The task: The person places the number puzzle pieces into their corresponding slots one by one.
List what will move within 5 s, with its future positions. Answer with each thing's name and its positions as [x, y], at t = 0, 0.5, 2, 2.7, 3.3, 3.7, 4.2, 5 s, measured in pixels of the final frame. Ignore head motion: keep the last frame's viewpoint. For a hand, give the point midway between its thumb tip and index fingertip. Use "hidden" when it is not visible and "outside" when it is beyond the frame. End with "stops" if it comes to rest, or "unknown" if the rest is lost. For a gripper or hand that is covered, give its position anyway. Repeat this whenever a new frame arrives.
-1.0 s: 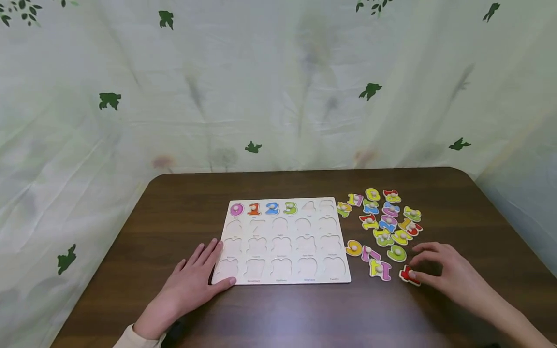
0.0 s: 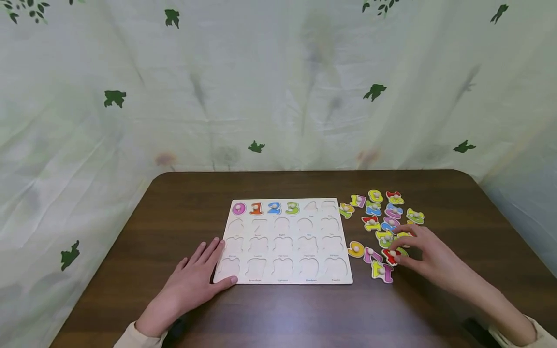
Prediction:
red number 4 puzzle piece: [392, 256] [351, 226] [310, 207] stops
yellow number 5 puzzle piece: [404, 237] [404, 237] [404, 237] [404, 237] [404, 237] [404, 237] [403, 239] [375, 218]
right hand: [383, 257] [345, 226] [303, 207] [331, 190] [373, 210] [390, 230] [396, 240] [370, 219]

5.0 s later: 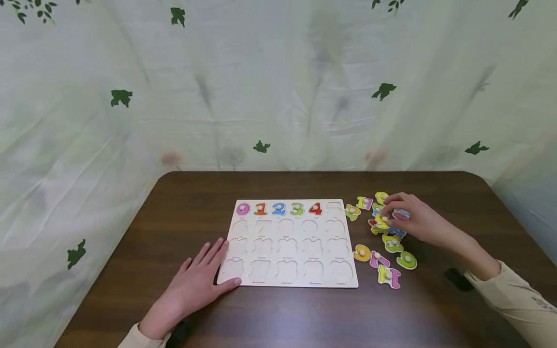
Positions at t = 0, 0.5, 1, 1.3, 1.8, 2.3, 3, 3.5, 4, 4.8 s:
yellow number 5 puzzle piece: [381, 221] [343, 209] [334, 208] stops
orange number 6 puzzle piece: [362, 253] [362, 253] [362, 253] [362, 253] [362, 253] [362, 254] [359, 246] [329, 230] [290, 218] [238, 222]
right hand: [376, 222] [338, 209] [326, 209] [327, 209] [343, 226] [354, 254] [350, 249] [319, 233] [280, 219] [229, 223]

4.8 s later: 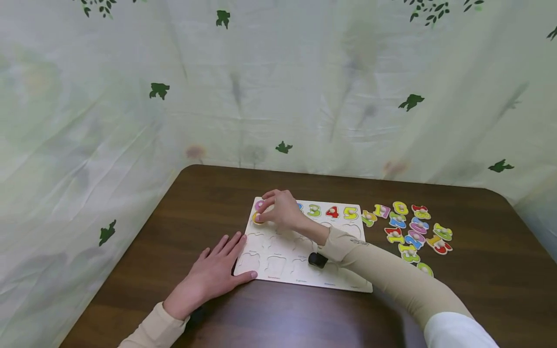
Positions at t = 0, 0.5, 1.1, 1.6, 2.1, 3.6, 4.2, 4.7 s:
right hand: [250, 218] [252, 222] [249, 222] [248, 223] [247, 223] [326, 220] [381, 251] [388, 265]

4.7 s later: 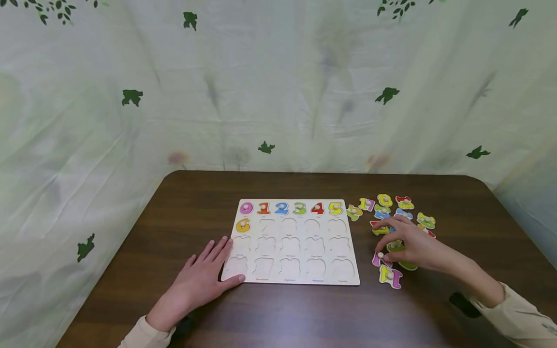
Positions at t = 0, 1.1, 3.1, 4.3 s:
pink number 7 puzzle piece: [380, 259] [356, 242] [267, 225] [267, 225]
right hand: [372, 257] [350, 242] [261, 224] [307, 204]

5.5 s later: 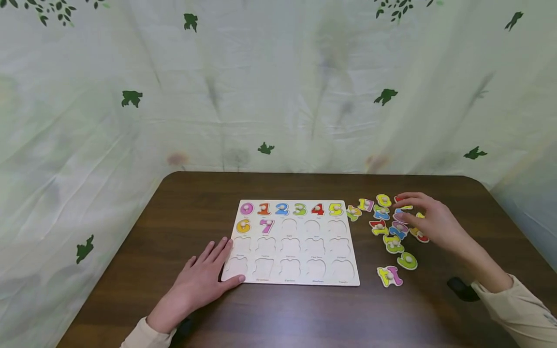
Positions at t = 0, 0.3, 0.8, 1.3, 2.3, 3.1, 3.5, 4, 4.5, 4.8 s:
yellow number 8 puzzle piece: [383, 200] [383, 200] [383, 200] [383, 199] [328, 212] [289, 225] stops
right hand: [387, 213] [392, 206] [380, 199] [375, 199] [319, 214] [280, 226] [280, 227] [298, 212] [328, 212] [352, 214]

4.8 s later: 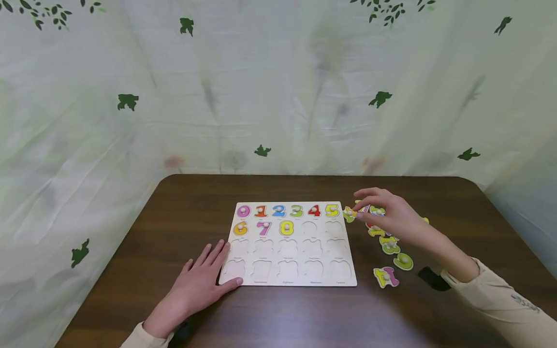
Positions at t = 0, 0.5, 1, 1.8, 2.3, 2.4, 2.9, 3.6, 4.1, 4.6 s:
green number 9 puzzle piece: [403, 261] [403, 261] [403, 261] [380, 249] [337, 228] [330, 226] [311, 226] stops
right hand: [347, 216] [383, 241] [396, 260] [373, 250] [330, 228] [324, 226] [304, 225] [300, 227] [324, 210] [364, 211]

